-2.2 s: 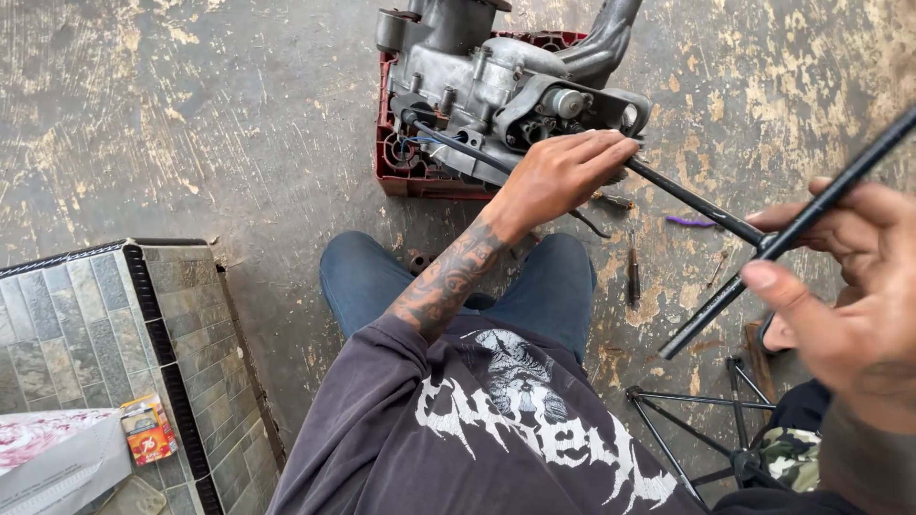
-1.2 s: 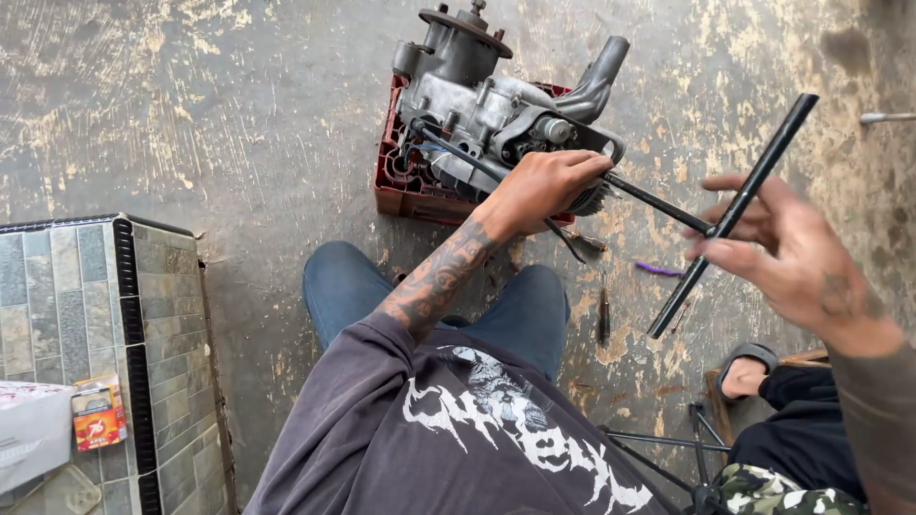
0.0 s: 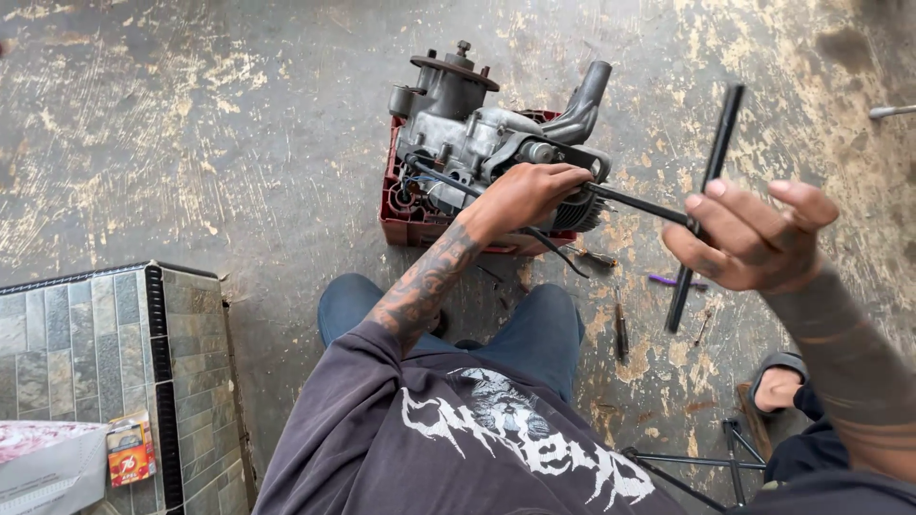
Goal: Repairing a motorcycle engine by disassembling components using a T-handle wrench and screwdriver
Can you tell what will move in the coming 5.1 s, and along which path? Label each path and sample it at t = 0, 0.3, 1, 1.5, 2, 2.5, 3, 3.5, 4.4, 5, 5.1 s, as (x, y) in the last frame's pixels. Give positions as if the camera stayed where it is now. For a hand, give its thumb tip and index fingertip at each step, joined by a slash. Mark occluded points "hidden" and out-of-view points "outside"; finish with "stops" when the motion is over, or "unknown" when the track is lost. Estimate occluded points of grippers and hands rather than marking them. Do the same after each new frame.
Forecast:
black T-handle wrench: (673, 216) (671, 207) (618, 223) (636, 215) (639, 209) (671, 228) (671, 250) (647, 239) (672, 255) (674, 263) (667, 261)
left hand: (571, 189)/(590, 172) (579, 180)/(593, 167) (571, 195)/(581, 178) (569, 196)/(594, 175) (575, 192)/(598, 178) (555, 191)/(580, 147) (527, 183)/(572, 143) (528, 198)/(569, 145) (541, 194)/(562, 141) (546, 199)/(561, 146) (548, 197)/(564, 151)
right hand: (684, 201)/(673, 216) (700, 279)/(712, 196) (593, 199)/(601, 180) (601, 198)/(609, 164) (603, 196)/(626, 160) (621, 199)/(628, 200) (621, 221)/(626, 219) (617, 218)/(628, 211) (626, 218)/(639, 189) stops

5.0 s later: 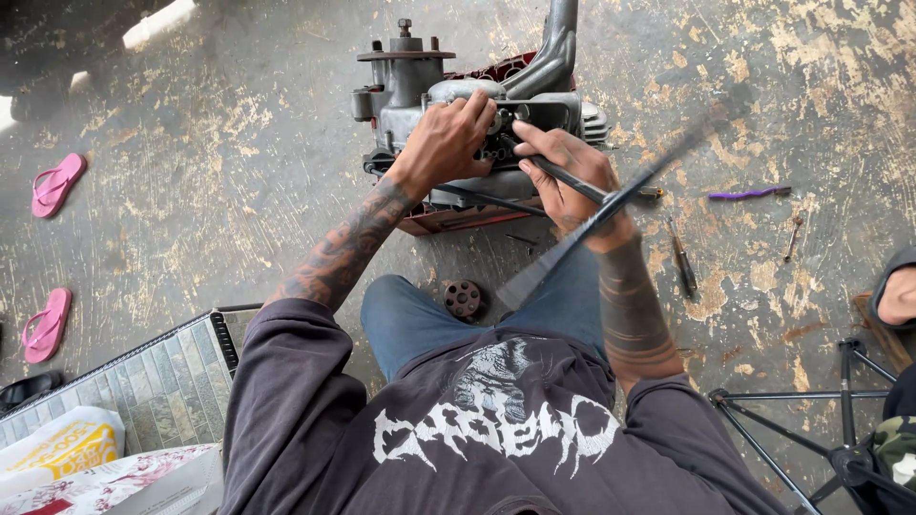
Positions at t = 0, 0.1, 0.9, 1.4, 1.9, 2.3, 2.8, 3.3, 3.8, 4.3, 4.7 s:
black T-handle wrench: (584, 187) (573, 188) (563, 184) (564, 172) (571, 173) (565, 164) (541, 163) (584, 175) (585, 159) (732, 265) (710, 266)
left hand: (491, 155)/(482, 98) (491, 152)/(485, 101) (486, 157)/(481, 105) (481, 157)/(482, 109) (476, 161)/(482, 111) (475, 163)/(478, 113) (471, 144)/(472, 115) (480, 159)/(472, 107) (480, 156)/(475, 99) (476, 157)/(473, 98) (457, 167)/(458, 101)
right hand: (522, 159)/(519, 124) (517, 160)/(509, 124) (513, 158)/(518, 130) (515, 154)/(527, 145) (515, 158)/(522, 148) (507, 152)/(504, 125) (503, 156)/(514, 150) (504, 147)/(509, 147) (529, 155)/(518, 146) (753, 247)/(765, 246) (674, 303)/(675, 297)

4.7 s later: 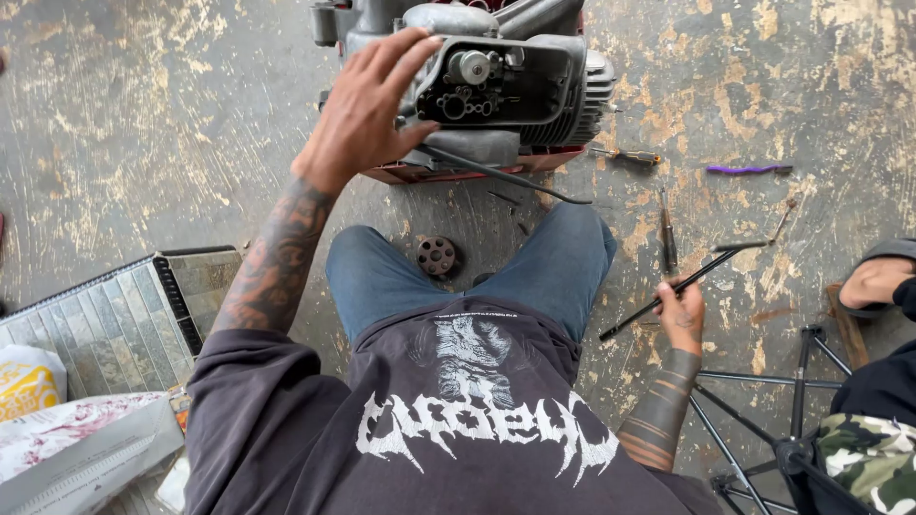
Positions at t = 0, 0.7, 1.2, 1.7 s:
black T-handle wrench: (707, 267) (605, 288) (617, 290) (617, 290)
left hand: (431, 123)/(435, 38) (366, 121)/(347, 82) (379, 117)/(361, 83) (426, 107)/(417, 74)
right hand: (660, 289)/(662, 282) (599, 311)/(606, 315) (619, 312)/(623, 315) (651, 157)/(655, 154)

